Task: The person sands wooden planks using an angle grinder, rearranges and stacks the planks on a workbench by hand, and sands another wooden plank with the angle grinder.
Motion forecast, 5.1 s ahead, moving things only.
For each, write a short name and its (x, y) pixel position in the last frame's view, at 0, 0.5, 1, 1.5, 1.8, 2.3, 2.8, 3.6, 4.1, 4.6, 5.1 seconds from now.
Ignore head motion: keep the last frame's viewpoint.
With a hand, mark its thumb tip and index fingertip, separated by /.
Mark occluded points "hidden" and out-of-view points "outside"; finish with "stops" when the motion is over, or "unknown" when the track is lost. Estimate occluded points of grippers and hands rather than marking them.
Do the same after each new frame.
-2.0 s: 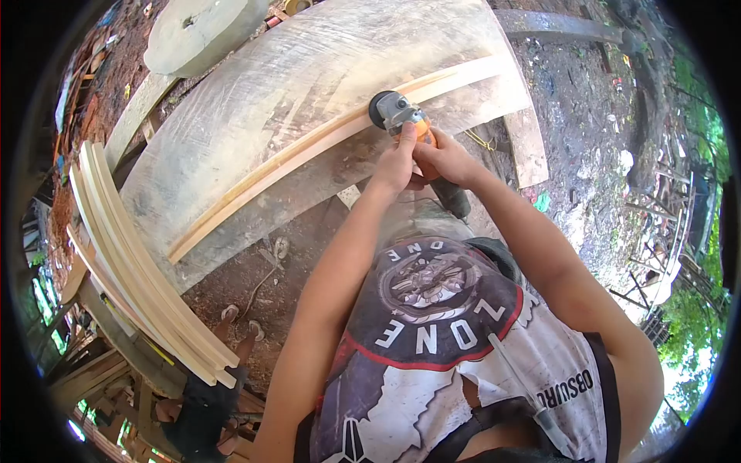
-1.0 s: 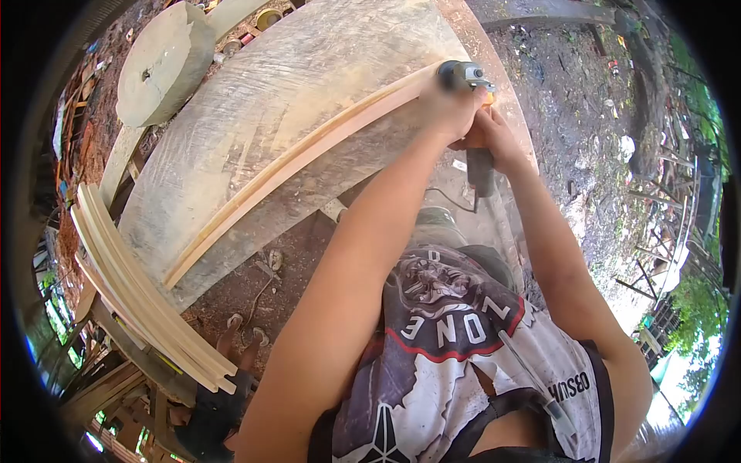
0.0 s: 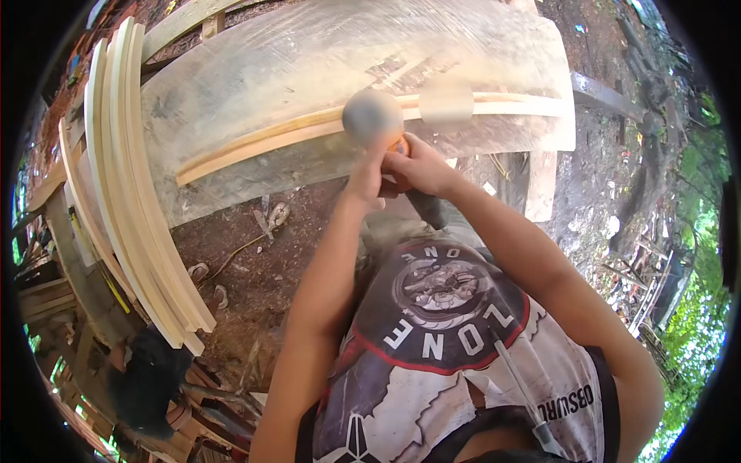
orange and grey angle grinder: (396, 150) (344, 148) (419, 137) (485, 131) (523, 131) (566, 138) (456, 139) (347, 147) (495, 139) (565, 143) (558, 144)
left hand: (377, 131)/(402, 153) (313, 131)/(352, 147) (401, 109)/(422, 134) (479, 104)/(485, 129) (523, 104)/(520, 129) (573, 117)/(555, 136) (451, 119)/(457, 136) (317, 136)/(334, 149) (320, 81)/(314, 97) (309, 88)/(302, 106) (313, 91)/(308, 109)
right hand: (380, 155)/(387, 148) (329, 156)/(343, 152) (405, 135)/(409, 138) (475, 127)/(470, 125) (518, 125)/(507, 126) (566, 128)/(554, 129) (443, 143)/(447, 140) (328, 151)/(348, 131) (480, 136)/(485, 128) (554, 130)/(556, 132) (549, 127)/(551, 133)

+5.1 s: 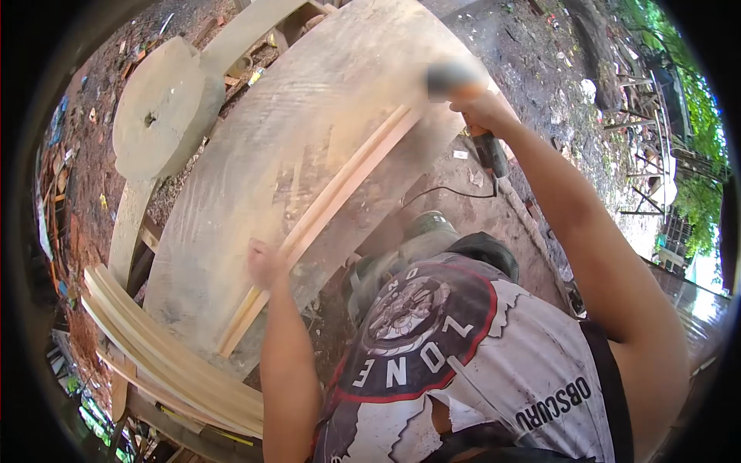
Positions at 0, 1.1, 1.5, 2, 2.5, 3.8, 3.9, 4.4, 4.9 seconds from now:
orange and grey angle grinder: (472, 112) (298, 287) (364, 215) (444, 140) (470, 121) (333, 253) (362, 229) (444, 139) (493, 91)
left hand: (253, 242)/(262, 250) (213, 283)/(225, 275) (214, 280)/(223, 279) (216, 285)/(219, 286) (214, 287)/(218, 287) (218, 279)/(225, 275) (219, 280)/(227, 278) (218, 282)/(221, 282) (217, 287)/(223, 289)
right hand: (452, 106)/(460, 104) (301, 300)/(302, 280) (352, 232)/(357, 211) (424, 146)/(432, 135) (449, 120)/(463, 114) (323, 273)/(331, 253) (346, 246)/(356, 227) (422, 145)/(435, 136) (472, 87)/(475, 82)

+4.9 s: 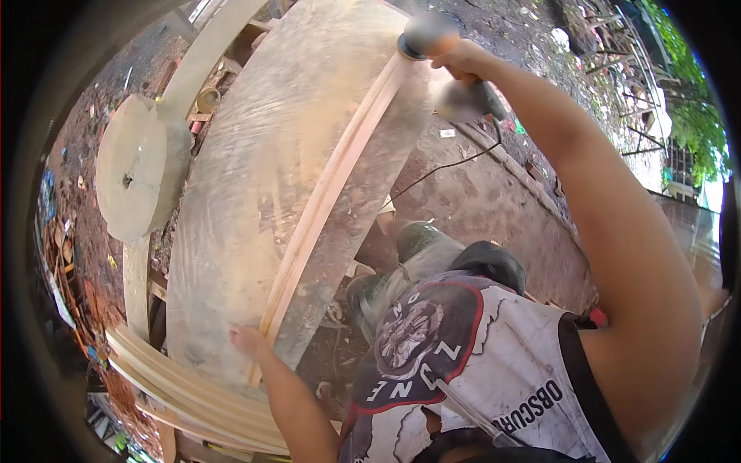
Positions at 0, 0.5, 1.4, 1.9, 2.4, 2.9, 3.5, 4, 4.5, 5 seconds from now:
orange and grey angle grinder: (454, 63) (436, 106) (284, 353) (284, 356) (307, 306) (350, 234) (333, 270) (270, 379) (271, 379) (265, 381)
left hand: (229, 324)/(237, 324) (234, 317)/(231, 319) (264, 362)/(280, 337) (261, 365)/(278, 344) (278, 316)/(300, 292) (316, 229)/(341, 216) (305, 276)/(332, 263) (252, 385)/(255, 371) (255, 382)/(256, 366) (246, 387)/(253, 366)
right hand: (430, 64)/(433, 58) (420, 114)/(425, 106) (278, 367)/(280, 350) (283, 375)/(284, 348) (302, 322)/(303, 303) (337, 249)/(341, 237) (326, 264)/(326, 259) (267, 389)/(267, 371) (268, 387)/(270, 375) (259, 388)/(262, 378)

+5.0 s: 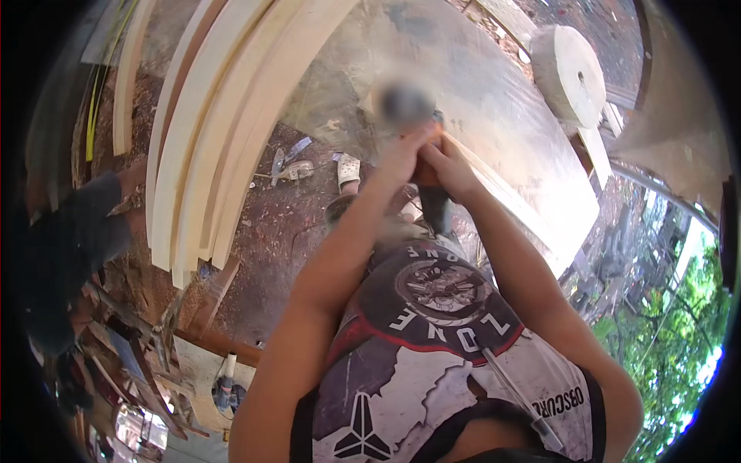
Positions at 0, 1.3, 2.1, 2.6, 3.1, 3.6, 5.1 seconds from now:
orange and grey angle grinder: (426, 153) (487, 202) (505, 223) (437, 170) (421, 154) (437, 167) (442, 171)
left hand: (428, 121)/(432, 133) (495, 181)/(489, 199) (524, 206)/(513, 214) (461, 170)/(446, 174) (440, 152)/(432, 153) (457, 163)/(448, 169) (464, 170)/(452, 168)
right hand: (420, 142)/(413, 141) (483, 202)/(478, 194) (506, 226)/(494, 214) (439, 180)/(430, 172) (420, 165)/(412, 159) (435, 179)/(427, 167) (443, 180)/(434, 169)

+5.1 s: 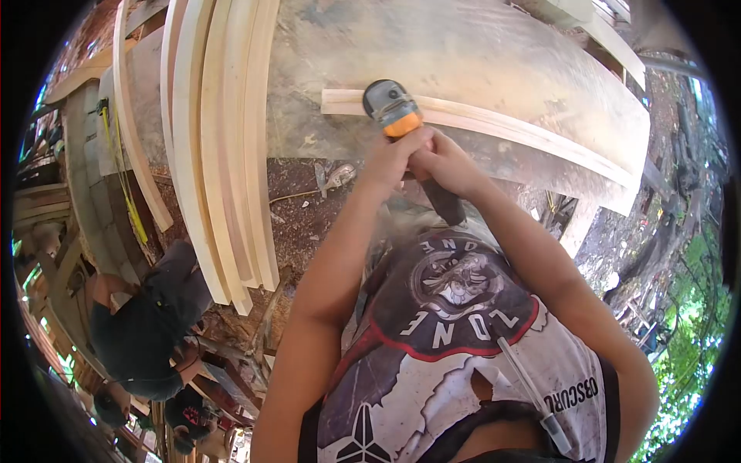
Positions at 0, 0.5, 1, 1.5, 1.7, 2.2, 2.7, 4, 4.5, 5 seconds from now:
orange and grey angle grinder: (411, 141) (404, 141) (535, 171) (584, 192) (579, 192) (486, 160) (381, 141) (589, 195) (535, 176) (401, 136)
left hand: (429, 132)/(427, 132) (413, 124)/(411, 128) (551, 167)/(540, 163) (604, 194)/(596, 190) (597, 199)/(585, 193) (506, 156)/(495, 150) (385, 124)/(385, 124) (604, 199)/(597, 197) (552, 175)/(543, 170) (407, 123)/(408, 126)
right hand: (411, 152)/(408, 141) (401, 151)/(404, 140) (537, 183)/(528, 171) (581, 198)/(572, 192) (580, 199)/(570, 195) (487, 172)/(481, 159) (373, 149)/(375, 135) (588, 203)/(580, 196) (535, 186)/(529, 175) (397, 148)/(404, 136)

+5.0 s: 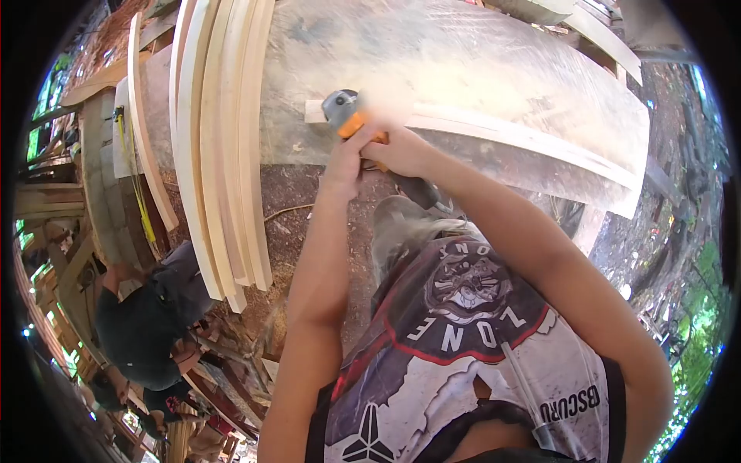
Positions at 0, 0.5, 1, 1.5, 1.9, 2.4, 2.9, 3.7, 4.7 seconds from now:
orange and grey angle grinder: (370, 139) (422, 141) (590, 194) (614, 203) (550, 179) (560, 180) (621, 203) (621, 207) (635, 212)
left hand: (372, 125)/(378, 129) (426, 123)/(430, 129) (607, 196)/(596, 199) (629, 206)/(619, 204) (565, 181)/(555, 181) (569, 176)/(561, 177) (635, 208)/(624, 211) (634, 213)/(626, 211) (646, 215)/(636, 218)
right hand: (364, 149)/(377, 140) (419, 152)/(427, 144) (588, 201)/(582, 194) (609, 207)/(603, 201) (553, 189)/(547, 181) (559, 191)/(557, 182) (615, 211)/(610, 206) (617, 214)/(611, 208) (632, 217)/(627, 213)

